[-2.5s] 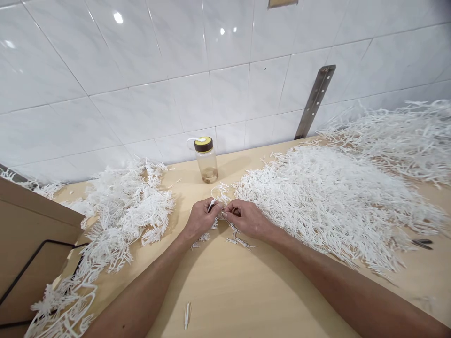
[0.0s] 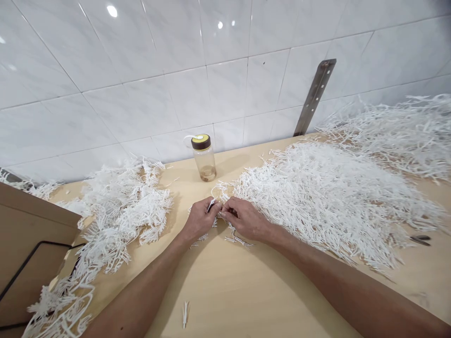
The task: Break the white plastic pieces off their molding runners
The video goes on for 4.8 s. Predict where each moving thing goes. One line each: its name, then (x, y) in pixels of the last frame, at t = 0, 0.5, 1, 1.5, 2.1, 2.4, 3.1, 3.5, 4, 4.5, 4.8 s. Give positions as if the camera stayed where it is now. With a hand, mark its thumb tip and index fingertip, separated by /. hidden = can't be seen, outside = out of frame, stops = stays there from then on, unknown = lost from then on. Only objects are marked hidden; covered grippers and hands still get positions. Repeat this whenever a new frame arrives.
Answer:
right hand: (226, 212)/(229, 218) (226, 211)/(231, 219) (228, 206)/(229, 211) (240, 195)/(235, 195) (228, 207)/(221, 205) (226, 212)/(224, 212) (223, 212)/(226, 217) (225, 213)/(227, 216) (227, 215)/(230, 220) (226, 208)/(228, 212) (240, 195)/(239, 192)

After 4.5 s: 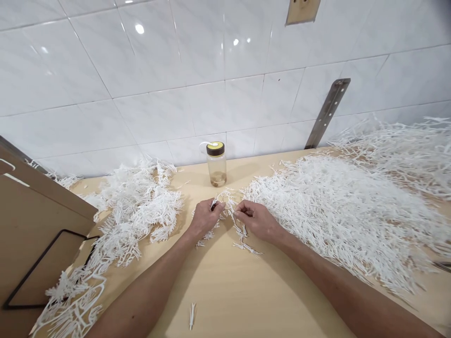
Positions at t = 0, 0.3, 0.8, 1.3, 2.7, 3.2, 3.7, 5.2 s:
white plastic runner with sprigs: (223, 208) (224, 208) (223, 211) (222, 212) (220, 206) (210, 202) (207, 199) (220, 205)
left hand: (224, 203)/(218, 214) (226, 204)/(223, 215) (227, 205)/(219, 216) (228, 204)/(221, 216) (224, 200)/(220, 213) (210, 188)/(212, 197) (205, 187)/(208, 201) (227, 197)/(225, 198)
right hand: (236, 213)/(238, 217) (251, 201)/(249, 198) (234, 217)/(229, 216) (233, 219)/(230, 219) (254, 197)/(251, 198) (234, 222)/(221, 218) (240, 213)/(231, 206) (240, 208)/(238, 205)

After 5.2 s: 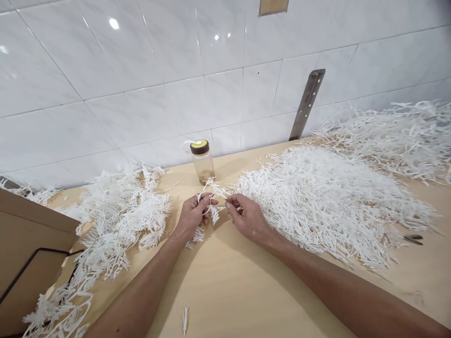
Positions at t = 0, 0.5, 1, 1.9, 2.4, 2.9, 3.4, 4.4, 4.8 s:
left hand: (214, 196)/(213, 197) (213, 199)/(213, 195) (219, 202)/(213, 195) (216, 202)/(211, 202) (220, 204)/(217, 205) (218, 209)/(212, 210) (222, 204)/(214, 209) (217, 200)/(211, 212) (225, 208)/(217, 219)
right hand: (229, 205)/(226, 203) (224, 209)/(220, 207) (224, 206)/(223, 205) (221, 210)/(226, 211) (223, 207)/(228, 209) (220, 207)/(230, 209) (220, 210)/(228, 215) (225, 209)/(227, 214) (226, 206)/(219, 201)

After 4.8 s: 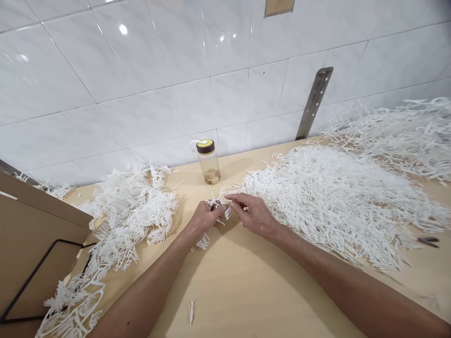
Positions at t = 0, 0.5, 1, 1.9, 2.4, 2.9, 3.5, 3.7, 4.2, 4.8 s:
white plastic runner with sprigs: (217, 209) (219, 213) (220, 211) (221, 205) (216, 199) (219, 203) (219, 205) (220, 205) (221, 207) (217, 204)
left hand: (230, 205)/(222, 216) (237, 215)/(224, 224) (235, 212)/(226, 219) (232, 207)/(224, 215) (225, 201)/(219, 209) (228, 202)/(224, 210) (228, 204)/(225, 211) (230, 206)/(226, 212) (233, 208)/(227, 216) (229, 202)/(225, 208)
right hand: (232, 203)/(224, 198) (231, 205)/(228, 207) (232, 204)/(238, 210) (236, 202)/(241, 209) (249, 195)/(246, 194) (233, 200)/(230, 206) (230, 206)/(233, 211) (233, 204)/(234, 209) (247, 192)/(244, 197) (234, 200)/(232, 204)

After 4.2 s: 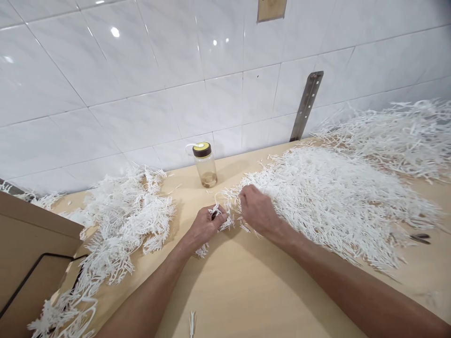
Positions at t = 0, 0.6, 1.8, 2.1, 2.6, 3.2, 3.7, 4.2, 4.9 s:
white plastic runner with sprigs: (219, 212) (215, 209) (213, 210) (207, 207) (212, 206) (210, 208) (211, 206) (214, 206) (214, 209)
left hand: (232, 213)/(226, 221) (227, 206)/(223, 213) (225, 208)/(218, 219) (219, 201)/(210, 213) (223, 203)/(219, 212) (222, 201)/(215, 212) (223, 203)/(217, 210) (224, 204)/(221, 209) (228, 207)/(223, 215)
right hand: (245, 196)/(242, 201) (232, 205)/(230, 208) (230, 214)/(228, 222) (228, 217)/(226, 226) (239, 202)/(233, 200) (230, 213)/(227, 217) (236, 210)/(231, 208) (227, 212)/(226, 212) (233, 212)/(231, 214)

